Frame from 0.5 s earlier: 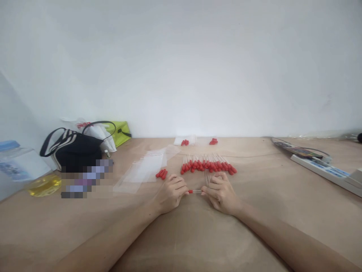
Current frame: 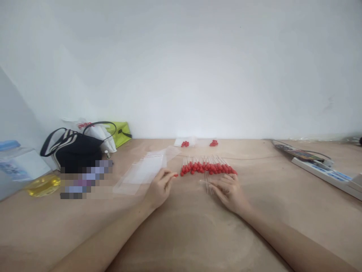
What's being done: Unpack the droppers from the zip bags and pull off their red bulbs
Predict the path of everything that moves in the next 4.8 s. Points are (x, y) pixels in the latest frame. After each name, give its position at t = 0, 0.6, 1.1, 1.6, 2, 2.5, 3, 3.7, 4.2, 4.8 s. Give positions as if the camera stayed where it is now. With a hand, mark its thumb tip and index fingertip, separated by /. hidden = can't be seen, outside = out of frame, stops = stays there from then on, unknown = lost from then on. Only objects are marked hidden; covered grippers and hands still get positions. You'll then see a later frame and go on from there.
red rubber bulb: (175, 175) (159, 173) (160, 175) (160, 175) (160, 175) (160, 175) (160, 175) (160, 175) hidden hidden
clear glass dropper tube: (206, 182) (202, 178) (195, 183) stops
red rubber bulb: hidden hidden hidden hidden (181, 170) (182, 177) (191, 185) (192, 193) (167, 166) (168, 176)
clear glass dropper tube: hidden hidden hidden hidden (183, 161) (194, 169) (200, 186) (200, 193) (209, 176) (201, 181)
left hand: (172, 177)/(176, 176) (160, 171)/(159, 171) (162, 171)/(161, 173) (168, 170)/(167, 170) (185, 168)/(180, 171) (180, 178)/(179, 179) (187, 186)/(187, 185) (194, 192)/(192, 193) (165, 169)/(170, 165) (173, 177)/(172, 173)
right hand: (213, 186)/(209, 183) (205, 182)/(203, 184) (196, 190)/(203, 185) (212, 183)/(211, 183) (213, 181)/(210, 181) (207, 185)/(209, 167) (202, 188)/(199, 186) (205, 193)/(204, 194) (216, 181)/(210, 179) (201, 184)/(204, 187)

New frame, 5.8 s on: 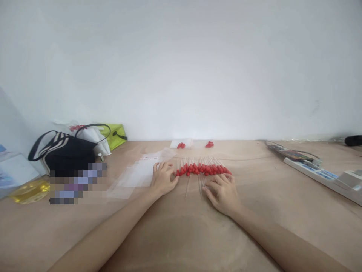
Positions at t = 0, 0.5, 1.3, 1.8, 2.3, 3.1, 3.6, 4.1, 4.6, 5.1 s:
red rubber bulb: (177, 173) (178, 178) (191, 185) (189, 193) (184, 192) (157, 171) (156, 177) (154, 178) hidden hidden
clear glass dropper tube: (178, 164) (190, 171) (199, 186) (196, 193) (196, 193) (197, 177) (196, 183) hidden hidden hidden
red rubber bulb: hidden hidden hidden hidden hidden hidden hidden (182, 171) (186, 185) (188, 190)
clear glass dropper tube: hidden hidden hidden hidden hidden hidden hidden (183, 162) (199, 186) (196, 191)
left hand: (177, 177)/(176, 177) (172, 179)/(174, 178) (186, 190)/(191, 182) (191, 193)/(189, 194) (185, 191)/(184, 193) (159, 173)/(156, 171) (164, 174)/(161, 175) (183, 172)/(179, 173) (181, 185)/(181, 185) (189, 193)/(192, 188)
right hand: (206, 187)/(206, 188) (207, 185)/(205, 170) (202, 187)/(201, 188) (200, 192)/(199, 193) (205, 192)/(203, 194) (201, 179)/(199, 182) (191, 192)/(197, 188) (209, 180)/(208, 181) (201, 189)/(199, 173) (199, 192)/(194, 188)

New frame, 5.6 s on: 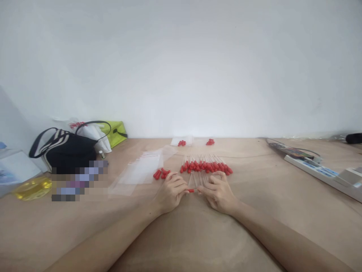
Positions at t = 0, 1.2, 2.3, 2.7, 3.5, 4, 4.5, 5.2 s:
red rubber bulb: (190, 191) (159, 169) hidden hidden hidden hidden hidden hidden
clear glass dropper tube: (197, 191) (197, 177) hidden hidden hidden hidden hidden hidden
red rubber bulb: hidden hidden (184, 167) (184, 178) (189, 190) (188, 191) (187, 192) (156, 165)
clear glass dropper tube: hidden hidden (186, 159) (195, 173) (196, 191) (195, 192) (195, 191) (200, 171)
left hand: (188, 189)/(188, 194) (163, 170)/(159, 166) (183, 165)/(180, 168) (179, 181)/(180, 179) (189, 190)/(190, 191) (188, 190)/(187, 193) (187, 189)/(186, 194) (157, 167)/(156, 163)
right hand: (203, 191)/(199, 191) (199, 181)/(199, 181) (205, 178)/(204, 177) (201, 184)/(200, 168) (200, 190)/(199, 192) (200, 191)/(201, 194) (201, 191)/(202, 194) (204, 174)/(201, 174)

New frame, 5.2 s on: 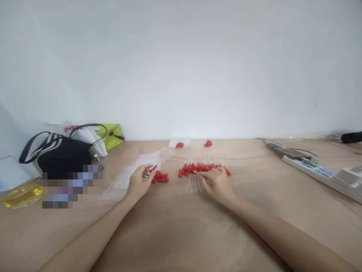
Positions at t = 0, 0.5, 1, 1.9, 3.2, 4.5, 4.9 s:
clear glass dropper tube: (197, 174) (192, 182) (193, 185) hidden hidden hidden hidden
red rubber bulb: hidden hidden hidden (176, 172) (187, 193) (160, 170) (156, 173)
clear glass dropper tube: hidden hidden hidden (179, 163) (194, 193) (194, 180) (198, 186)
left hand: (154, 171)/(153, 166) (157, 172)/(156, 173) (156, 172)/(155, 172) (176, 173)/(172, 176) (187, 194)/(185, 195) (162, 174)/(160, 172) (157, 173)/(155, 172)
right hand: (202, 177)/(199, 177) (189, 187)/(193, 188) (189, 196)/(193, 185) (208, 184)/(206, 185) (198, 194)/(196, 194) (196, 184)/(199, 187) (198, 185)/(199, 182)

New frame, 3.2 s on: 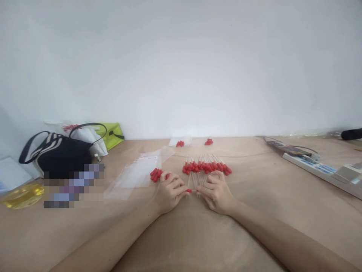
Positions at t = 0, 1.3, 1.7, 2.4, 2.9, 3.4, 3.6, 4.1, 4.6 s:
red rubber bulb: (188, 191) (161, 169) (157, 171) hidden hidden hidden hidden hidden hidden
clear glass dropper tube: (195, 191) (195, 178) (199, 184) hidden hidden hidden hidden hidden hidden
red rubber bulb: hidden hidden hidden (186, 166) (187, 165) (186, 187) (188, 187) (189, 194) (171, 173)
clear glass dropper tube: hidden hidden hidden hidden (190, 158) (197, 188) (197, 188) (196, 195) (208, 176)
left hand: (189, 192)/(187, 193) (163, 172)/(161, 171) (158, 172)/(156, 171) (186, 168)/(181, 167) (186, 163)/(183, 168) (184, 186)/(183, 186) (187, 188)/(187, 185) (189, 192)/(188, 195) (168, 176)/(172, 172)
right hand: (200, 192)/(197, 192) (198, 182)/(200, 185) (199, 183)/(200, 180) (210, 181)/(208, 182) (210, 180)/(207, 180) (201, 191)/(197, 181) (200, 190)/(197, 187) (201, 195)/(200, 196) (214, 180)/(209, 178)

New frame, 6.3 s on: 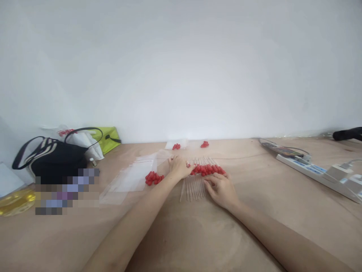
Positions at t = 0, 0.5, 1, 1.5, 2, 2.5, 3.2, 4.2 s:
red rubber bulb: (188, 165) (179, 180) (185, 187) (185, 192) (185, 195) (151, 166) (149, 174) hidden
clear glass dropper tube: hidden (192, 174) (194, 189) (193, 193) (193, 195) (210, 179) (205, 185) hidden
left hand: (194, 165)/(188, 170) (177, 181)/(176, 181) (182, 188)/(182, 186) (186, 193)/(185, 193) (182, 192)/(181, 196) (151, 170)/(154, 166) (150, 171)/(149, 173) (200, 167)/(196, 169)
right hand: (207, 180)/(204, 182) (202, 186)/(204, 167) (197, 191)/(194, 188) (197, 193)/(195, 194) (200, 195)/(201, 199) (216, 184)/(211, 182) (212, 184)/(208, 184) (211, 182)/(208, 179)

